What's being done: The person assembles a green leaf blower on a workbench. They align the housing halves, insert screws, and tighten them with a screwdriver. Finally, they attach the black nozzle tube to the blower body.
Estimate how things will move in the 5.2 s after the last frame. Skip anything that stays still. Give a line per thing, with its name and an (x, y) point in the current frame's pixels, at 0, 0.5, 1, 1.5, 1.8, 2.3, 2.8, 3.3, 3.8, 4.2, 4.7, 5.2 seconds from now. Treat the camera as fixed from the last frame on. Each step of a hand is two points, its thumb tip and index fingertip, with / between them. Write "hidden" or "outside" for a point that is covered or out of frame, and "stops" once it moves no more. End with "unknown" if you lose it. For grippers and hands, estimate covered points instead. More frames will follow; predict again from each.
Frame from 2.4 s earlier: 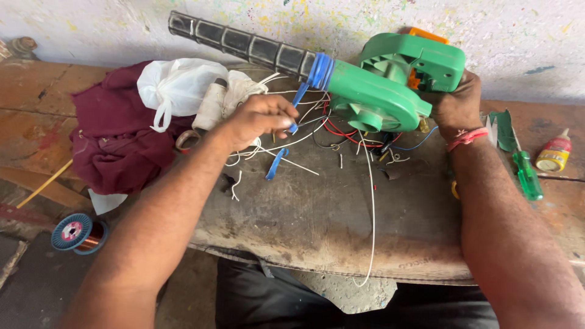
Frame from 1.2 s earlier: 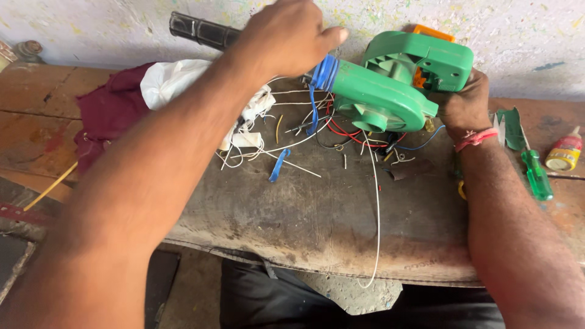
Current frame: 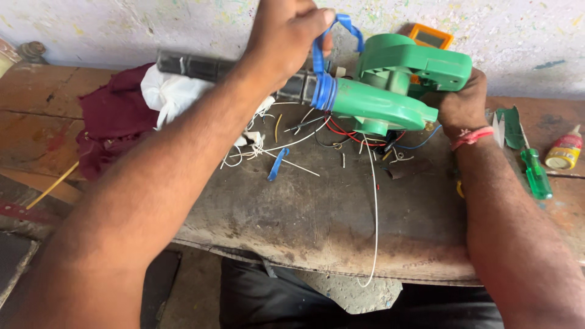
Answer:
green leaf blower with black nozzle: (377, 99) (379, 96) (375, 90) (354, 90) (354, 76) (354, 78) (352, 78) (356, 76) (357, 80) (361, 79) stops
long blue tape strip: (331, 32) (338, 138) (312, 140) (320, 149) (322, 145) (307, 141) (287, 150) (297, 156) (302, 166) stops
left hand: (332, 15)/(330, 31) (330, 131)/(339, 127) (315, 125)/(305, 126) (325, 122)/(318, 128) (324, 123)/(319, 125) (310, 148)/(296, 156) (285, 192)/(279, 186) (283, 229)/(279, 220) (306, 63)/(303, 88) (313, 63)/(316, 97) stops
right hand: (428, 85)/(425, 68) (434, 79)/(428, 68) (427, 84)/(429, 65) (411, 90)/(436, 44) (306, 111)/(297, 60) (315, 103)/(312, 64) (300, 115)/(307, 66) (302, 107)/(312, 64) (301, 114)/(313, 62) (303, 111)/(307, 52) (300, 110)/(308, 54) (300, 115)/(309, 57)

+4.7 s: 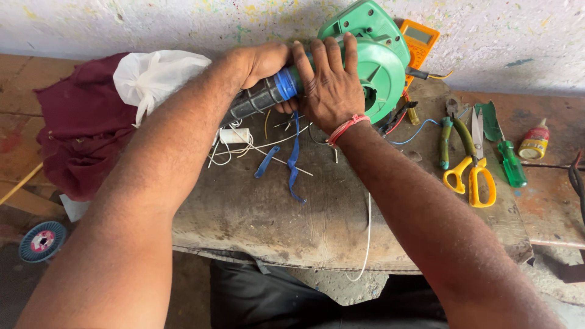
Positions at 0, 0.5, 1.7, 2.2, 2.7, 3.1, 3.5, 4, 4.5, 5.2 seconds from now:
long blue tape strip: (295, 154) (295, 153) (290, 135) (269, 50) (264, 41) (301, 118) (302, 136) (303, 143) (306, 129) (316, 176)
left hand: (299, 52)/(303, 86) (303, 50)/(306, 84) (285, 78)/(292, 68) (246, 34)/(244, 29) (241, 10)/(246, 21) (302, 149)/(297, 151) (325, 181)/(318, 178) (313, 205)/(315, 197) (323, 188)/(324, 172) (290, 61)/(294, 99)
right hand: (289, 98)/(298, 39) (290, 103)/(299, 42) (303, 101)/(293, 50) (307, 95)/(295, 53) (311, 93)/(297, 53) (302, 94)/(296, 55) (299, 103)/(289, 59) (295, 94)/(298, 59) (300, 72)/(302, 55) (287, 92)/(297, 48)

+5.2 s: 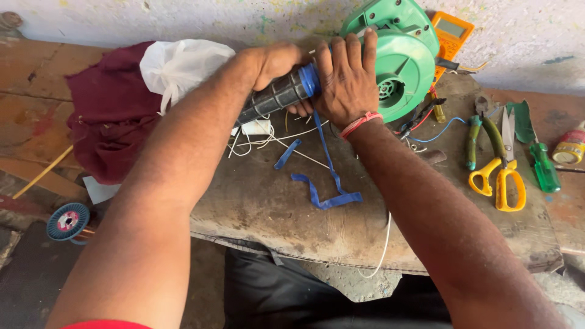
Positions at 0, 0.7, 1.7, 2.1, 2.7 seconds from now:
long blue tape strip: (333, 174) (335, 174) (305, 121) (312, 113) (326, 128)
left hand: (312, 55)/(314, 95) (307, 74)/(311, 80) (297, 142)/(297, 130) (296, 141)/(296, 139) (263, 176)/(257, 164)
right hand: (308, 87)/(322, 42) (301, 99)/(319, 49) (308, 90)/(316, 52) (312, 90)/(319, 53) (311, 83)/(319, 52)

